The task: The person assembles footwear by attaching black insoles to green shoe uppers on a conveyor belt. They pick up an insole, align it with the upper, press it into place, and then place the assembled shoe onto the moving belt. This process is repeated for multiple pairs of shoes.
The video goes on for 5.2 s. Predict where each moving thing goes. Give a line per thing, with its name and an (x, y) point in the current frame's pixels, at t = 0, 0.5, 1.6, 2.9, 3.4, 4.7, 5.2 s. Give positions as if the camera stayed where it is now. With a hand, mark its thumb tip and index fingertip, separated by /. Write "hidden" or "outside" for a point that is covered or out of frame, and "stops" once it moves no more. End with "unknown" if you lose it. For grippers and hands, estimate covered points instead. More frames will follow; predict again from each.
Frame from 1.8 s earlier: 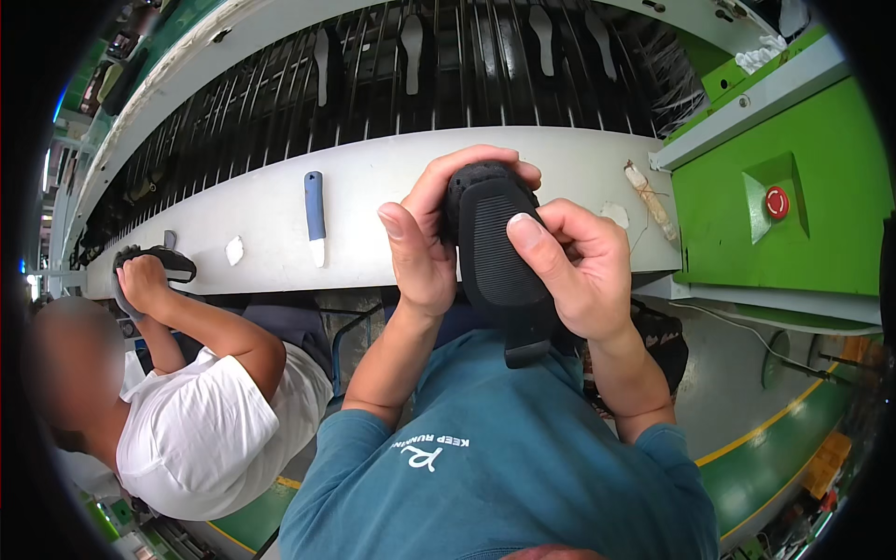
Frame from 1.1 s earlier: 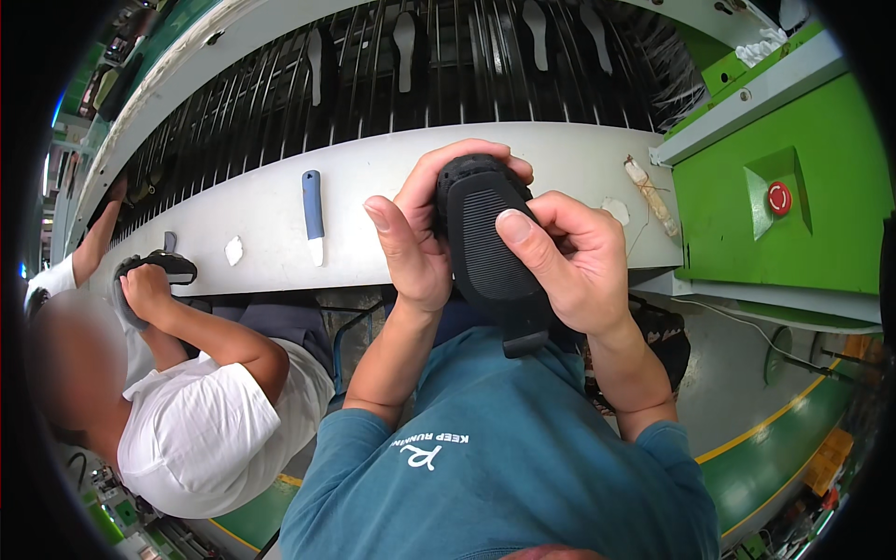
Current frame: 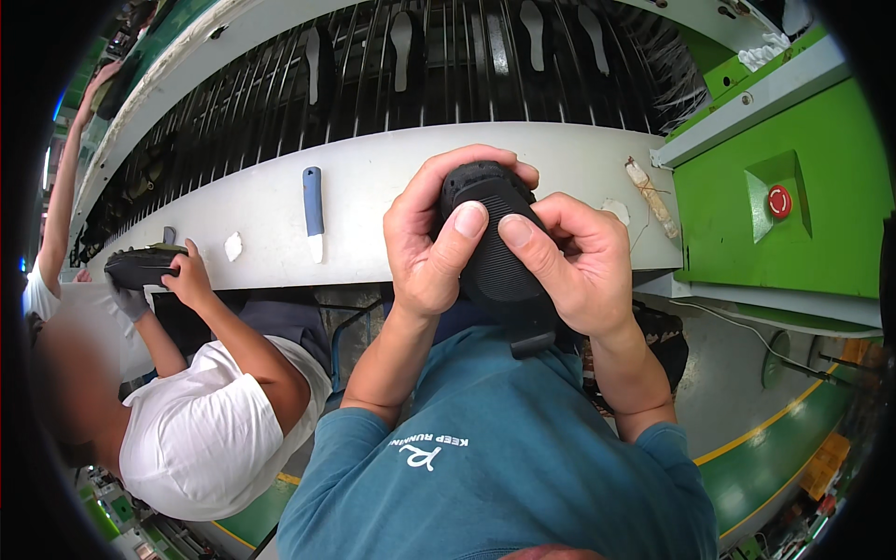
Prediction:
black perforated shoe upper on green last: (479, 182) (489, 198) (484, 202) (442, 212) (433, 249) (486, 272) (486, 184)
black ribbed sole: (503, 255) (509, 272) (521, 179) (465, 251) (451, 283) (503, 287) (512, 223)
left hand: (484, 208)/(499, 156) (487, 223)/(510, 172) (424, 99)/(507, 101) (421, 226)/(451, 182) (418, 270)/(427, 224) (500, 300)/(514, 241) (416, 266)/(422, 233)
right hand: (506, 226)/(510, 243) (509, 243)/(518, 263) (488, 131)/(505, 142) (473, 251)/(497, 234) (455, 274)/(486, 262) (520, 288)/(551, 278) (535, 184)/(549, 154)

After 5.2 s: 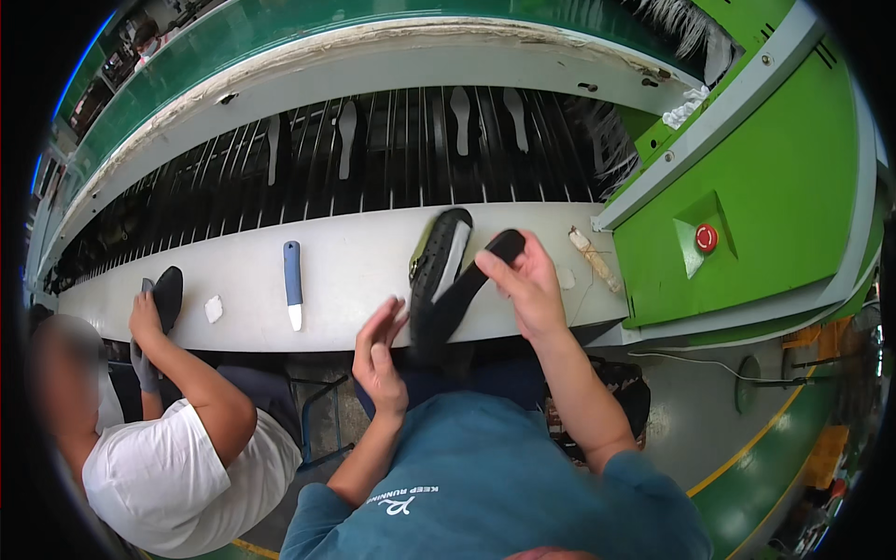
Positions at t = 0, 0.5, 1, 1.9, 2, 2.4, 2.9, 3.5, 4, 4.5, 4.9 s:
black perforated shoe upper on green last: (438, 260) (429, 252) (403, 229) (432, 269) (432, 268) (432, 266) (439, 253) (401, 238) (395, 275) (401, 281) (381, 272)
black ribbed sole: (462, 294) (501, 297) (447, 255) (446, 236) (446, 235) (446, 234) (459, 255) (436, 277) (441, 325) (443, 338) (430, 310)
left hand: (377, 335)/(382, 305) (467, 248)/(420, 190) (353, 214)/(402, 171) (356, 176)/(425, 159) (357, 175)/(426, 159) (367, 174)/(426, 159) (461, 194)/(429, 156) (421, 254)/(398, 199) (404, 301)/(386, 235) (419, 314)/(400, 237) (389, 285)/(361, 237)
right hand: (480, 257)/(493, 231) (468, 297)/(498, 279) (420, 276)/(459, 218) (426, 240)/(456, 194) (426, 239)/(455, 194) (426, 237)/(457, 192) (441, 244)/(463, 192) (423, 289)/(430, 233) (431, 301)/(434, 270) (439, 307)/(447, 290) (411, 280)/(416, 266)

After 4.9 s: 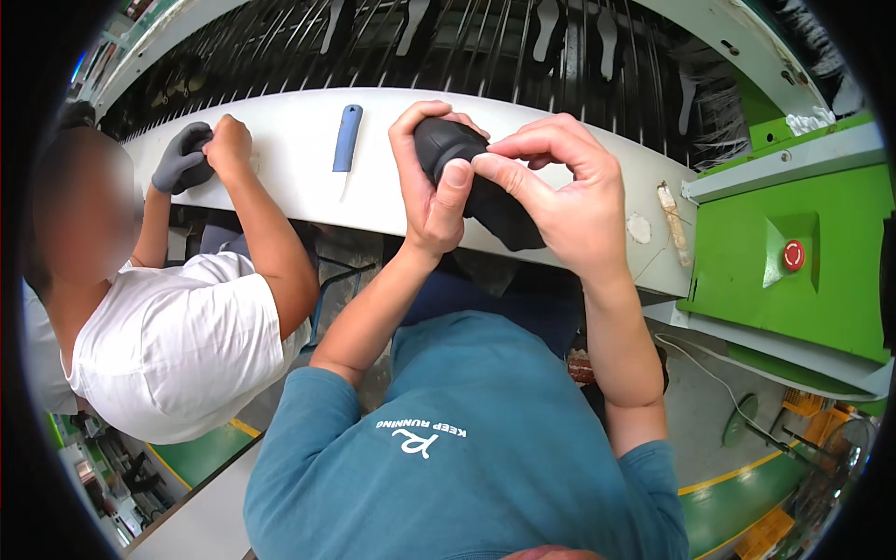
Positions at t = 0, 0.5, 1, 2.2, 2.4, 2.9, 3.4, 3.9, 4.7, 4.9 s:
black perforated shoe upper on green last: (451, 147) (430, 214) (437, 211) (464, 204) (470, 204) (466, 201) (498, 186) (488, 195) (500, 182) (505, 180)
black ribbed sole: (497, 207) (445, 247) (455, 243) (471, 242) (476, 242) (471, 239) (509, 205) (485, 224) (498, 203) (504, 203)
left hand: (458, 164)/(436, 105) (426, 243)/(403, 198) (431, 227)/(406, 194) (471, 231)/(401, 185) (474, 229)/(403, 182) (465, 222)/(400, 178) (481, 241)/(461, 190) (469, 227)/(464, 184) (481, 207)/(488, 159) (490, 203)/(489, 159)
right hand: (485, 166)/(495, 152) (453, 244)/(456, 231) (450, 238)/(469, 224) (495, 232)/(514, 212) (512, 228)/(520, 196) (507, 223)/(515, 197) (508, 226)/(569, 173) (499, 221)/(521, 205) (510, 207)/(530, 194) (511, 201)/(531, 191)

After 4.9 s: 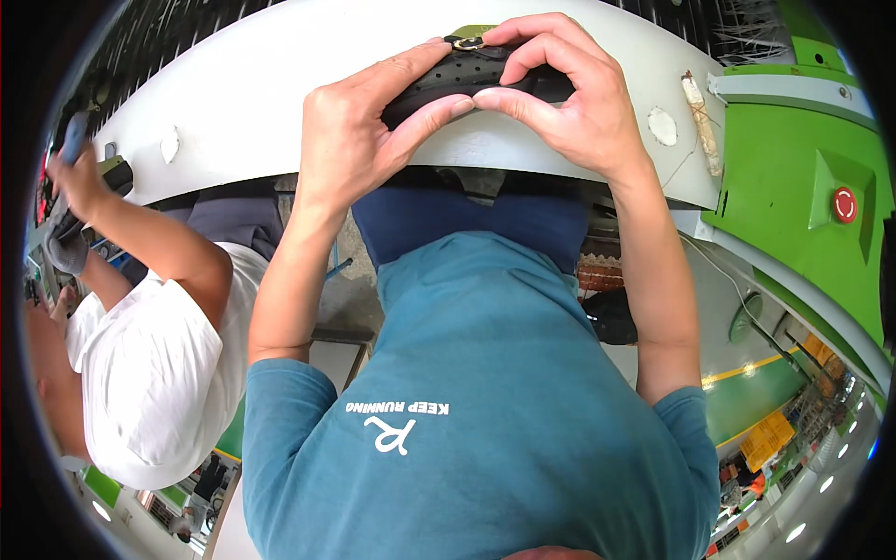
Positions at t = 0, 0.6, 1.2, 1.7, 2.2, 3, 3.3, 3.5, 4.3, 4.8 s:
black perforated shoe upper on green last: (473, 70) (492, 70) (500, 126) (482, 128) (452, 121) hidden hidden hidden hidden hidden
black ribbed sole: (476, 101) (483, 105) (487, 175) (472, 178) (432, 180) hidden hidden hidden hidden hidden
left hand: (456, 104)/(445, 45) (457, 113)/(455, 63) (444, 162)/(433, 97) (444, 158)/(417, 79) (386, 165)/(341, 46) (385, 104)/(365, 68) (436, 102)/(411, 62) (428, 95)/(404, 64) outside/(201, 4) outside
right hand: (487, 97)/(513, 80) (490, 113)/(526, 21) (514, 189)/(546, 77) (512, 195)/(528, 85) (491, 191)/(521, 58) unknown

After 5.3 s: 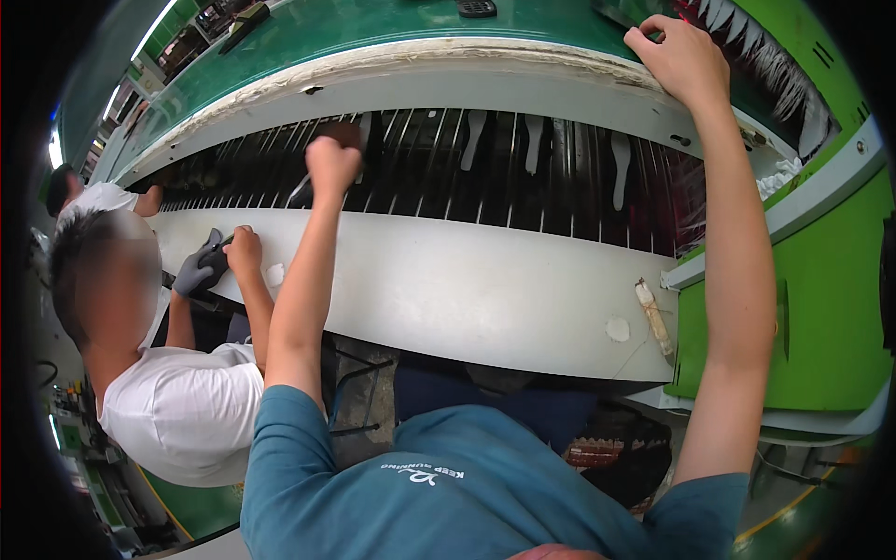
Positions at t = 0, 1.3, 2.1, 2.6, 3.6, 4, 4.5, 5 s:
black perforated shoe upper on green last: (319, 171) (505, 289) (455, 277) (454, 299) (462, 300) (464, 300) (462, 289) (490, 298)
black ribbed sole: (626, 22) (644, 94) (588, 288) (578, 306) (541, 335) (572, 311) (561, 341) (561, 341)
awl with tape-wrapped handle: (654, 318) (654, 318) (654, 318) (654, 318) (654, 318) (654, 318) (658, 306) (728, 316)
left hand: (357, 141)/(343, 142) (547, 395)/(532, 364) (456, 228)/(441, 193) (470, 278)/(484, 229) (479, 291)/(506, 266) (486, 290)/(503, 261) (517, 292)/(535, 268) (543, 303)/(554, 269)
right hand: (635, 34)/(647, 33) (639, 126)/(662, 93) (567, 319)/(567, 307) (567, 328)/(560, 318) (530, 360)/(516, 346) (568, 312)/(571, 299) (660, 313)/(674, 301) (751, 321)/(744, 273)

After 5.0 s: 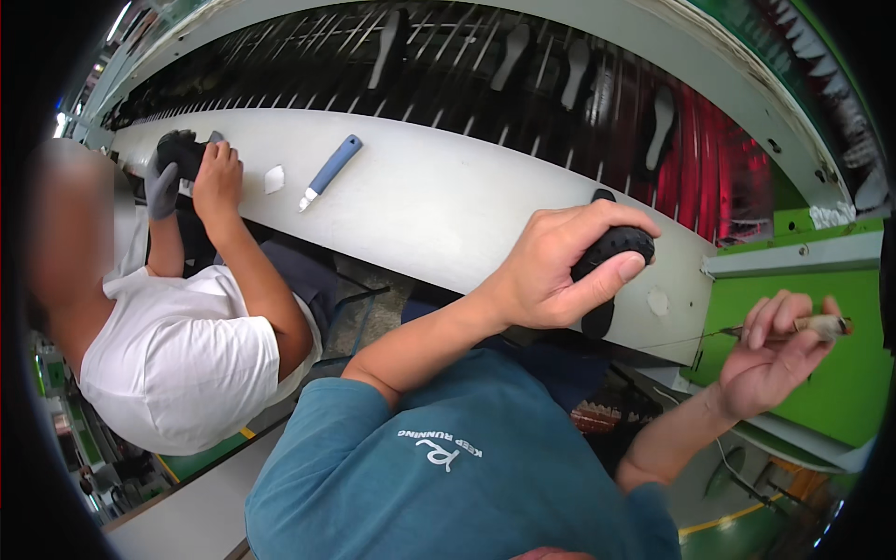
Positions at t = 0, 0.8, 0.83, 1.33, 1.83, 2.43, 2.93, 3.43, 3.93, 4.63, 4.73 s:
black perforated shoe upper on green last: (613, 255) (621, 261) (621, 260) (623, 257) (625, 258) (634, 256) (653, 252) (637, 237) (643, 247) (656, 249) (657, 250)
awl with tape-wrapped handle: (795, 328) (769, 295) (769, 295) (761, 293) (756, 297) (761, 311) (775, 293) (809, 235) (796, 268) (779, 271) (779, 271)
left hand: (629, 264)/(643, 229) (643, 273)/(654, 237) (643, 273)/(653, 237) (639, 268)/(651, 234) (630, 267)/(649, 231) (639, 268)/(656, 231) (660, 262)/(674, 225) (652, 241)/(661, 212) (653, 250)/(666, 216) (661, 258)/(676, 221) (661, 258)/(676, 223)
right hand: (807, 337)/(810, 291) (834, 362)/(831, 292) (834, 363)/(831, 293) (835, 366)/(826, 286) (839, 373)/(828, 282) (824, 400)/(825, 307) (847, 361)/(823, 250) (833, 268)/(806, 208) (836, 313)/(830, 265) (848, 311)/(826, 265) (848, 310)/(827, 264)

